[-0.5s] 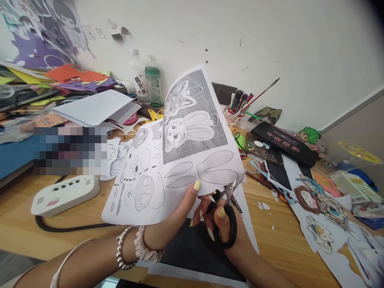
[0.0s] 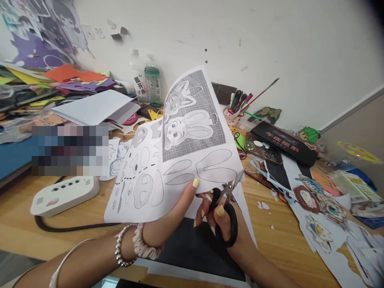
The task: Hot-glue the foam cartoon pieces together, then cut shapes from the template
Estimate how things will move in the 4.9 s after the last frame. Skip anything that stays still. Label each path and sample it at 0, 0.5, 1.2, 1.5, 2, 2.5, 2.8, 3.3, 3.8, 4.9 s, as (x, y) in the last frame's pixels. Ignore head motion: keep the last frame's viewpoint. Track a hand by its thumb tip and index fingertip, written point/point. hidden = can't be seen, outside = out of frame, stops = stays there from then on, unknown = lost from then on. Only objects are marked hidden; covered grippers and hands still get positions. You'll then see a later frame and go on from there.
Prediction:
printed fox and rabbit template sheet: (174, 154) (174, 149) (172, 134) (172, 133) (176, 136) (174, 135) (174, 133) (177, 133) (183, 135) (186, 136)
black-handled scissors: (226, 204) (227, 200) (226, 202) (226, 202) (227, 201) (227, 203) (228, 205) (227, 211) (224, 210) (222, 214)
left hand: (196, 182)/(200, 186) (194, 179)/(196, 190) (189, 166)/(188, 188) (189, 164)/(186, 188) (190, 166)/(182, 189) (191, 164)/(180, 187) (188, 162)/(177, 185) (183, 161)/(170, 184) (181, 159)/(170, 182) (180, 157)/(171, 176)
right hand: (214, 206)/(205, 219) (217, 205)/(208, 219) (221, 208)/(212, 224) (220, 208)/(213, 225) (221, 208)/(214, 223) (223, 212)/(215, 226) (224, 217)/(218, 229) (226, 227)/(222, 240) (222, 225)/(219, 239) (222, 227)/(220, 241)

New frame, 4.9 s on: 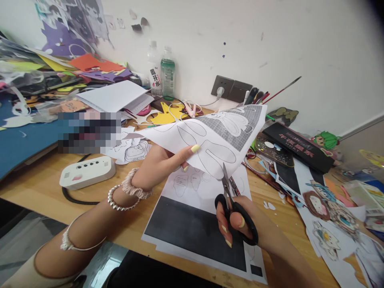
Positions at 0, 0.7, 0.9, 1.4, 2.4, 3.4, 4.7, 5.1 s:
printed fox and rabbit template sheet: (203, 128) (203, 131) (202, 131) (202, 134) (203, 139) (203, 143) (205, 147) (205, 147)
black-handled scissors: (232, 205) (230, 206) (230, 205) (229, 204) (227, 207) (225, 208) (222, 210) (222, 209)
left hand: (195, 148)/(185, 165) (199, 151)/(186, 164) (200, 153)/(188, 164) (200, 154)/(187, 164) (201, 158)/(194, 163) (201, 162)/(193, 170) (203, 158)/(187, 172) (203, 159)/(187, 173)
right hand: (234, 215)/(227, 230) (231, 219)/(223, 232) (230, 218)/(222, 229) (229, 217)/(224, 233) (226, 218)/(223, 236) (224, 219)/(223, 235) (222, 222)/(218, 238) (223, 220)/(220, 238)

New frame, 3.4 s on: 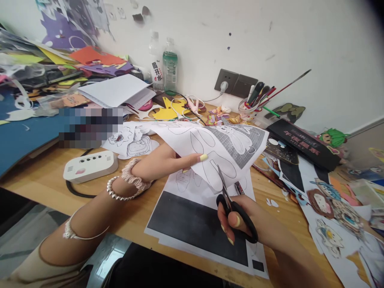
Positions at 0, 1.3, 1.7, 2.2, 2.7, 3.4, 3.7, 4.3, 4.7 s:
left hand: (205, 157)/(197, 165) (207, 153)/(190, 167) (207, 154)/(190, 168) (207, 155)/(190, 170) (208, 157)/(190, 170) (210, 159)/(191, 173) (210, 160)/(190, 174) (211, 161)/(192, 176) (212, 161)/(194, 177)
right hand: (228, 214)/(226, 230) (226, 217)/(221, 233) (227, 215)/(222, 234) (228, 217)/(222, 234) (224, 214)/(221, 234) (223, 215)/(221, 233) (223, 213)/(220, 232) (221, 211)/(219, 231) (222, 210)/(215, 227)

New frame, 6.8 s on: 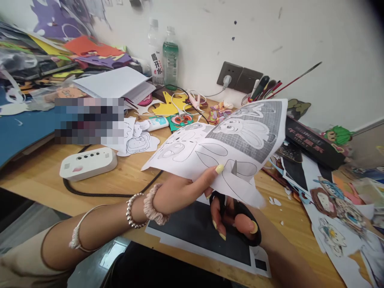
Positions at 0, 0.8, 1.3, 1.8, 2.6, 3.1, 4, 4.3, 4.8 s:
printed fox and rabbit template sheet: (213, 142) (203, 146) (200, 147) (197, 149) (207, 148) (214, 149) (211, 154) (186, 161) (177, 166)
black-handled scissors: (234, 204) (233, 203) (232, 203) (231, 203) (243, 205) (252, 202) (272, 213) (272, 223) (248, 207)
left hand: (220, 169)/(206, 195) (227, 177)/(214, 215) unknown
right hand: (252, 224)/(216, 225) (249, 221)/(215, 225) (246, 222)/(216, 225) (240, 220)/(213, 223) (254, 213)/(218, 221) (260, 213)/(224, 213) (303, 236)/(242, 226) (334, 266)/(247, 239) (263, 225)/(237, 227)

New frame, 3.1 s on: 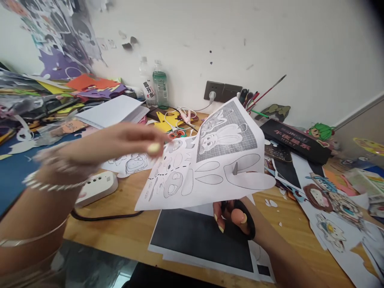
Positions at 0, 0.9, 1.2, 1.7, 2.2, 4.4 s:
printed fox and rabbit template sheet: (201, 162) (202, 165) (179, 176) (172, 181) (169, 185) hidden
black-handled scissors: (237, 206) (250, 213) (250, 222) (235, 212) (231, 210) (232, 215)
left hand: (159, 148)/(164, 141) (201, 122)/(201, 128) (168, 128)/(169, 128) (163, 136)/(161, 137) (164, 137)/(164, 137) unknown
right hand: (240, 215)/(217, 220) (266, 229)/(231, 230) (282, 248)/(238, 241) (243, 225)/(230, 232) (233, 218)/(229, 229) (237, 230)/(230, 232)

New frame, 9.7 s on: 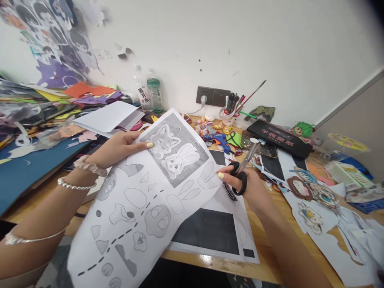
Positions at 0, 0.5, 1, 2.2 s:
printed fox and rabbit template sheet: (153, 196) (134, 198) (123, 201) (201, 146)
black-handled scissors: (240, 170) (215, 188) (215, 186) (226, 175)
left hand: (153, 145)/(154, 143) (140, 147)/(145, 141) unknown
right hand: (219, 174)/(218, 174) (202, 195)/(203, 196) (199, 198)/(202, 199) (209, 180)/(210, 180)

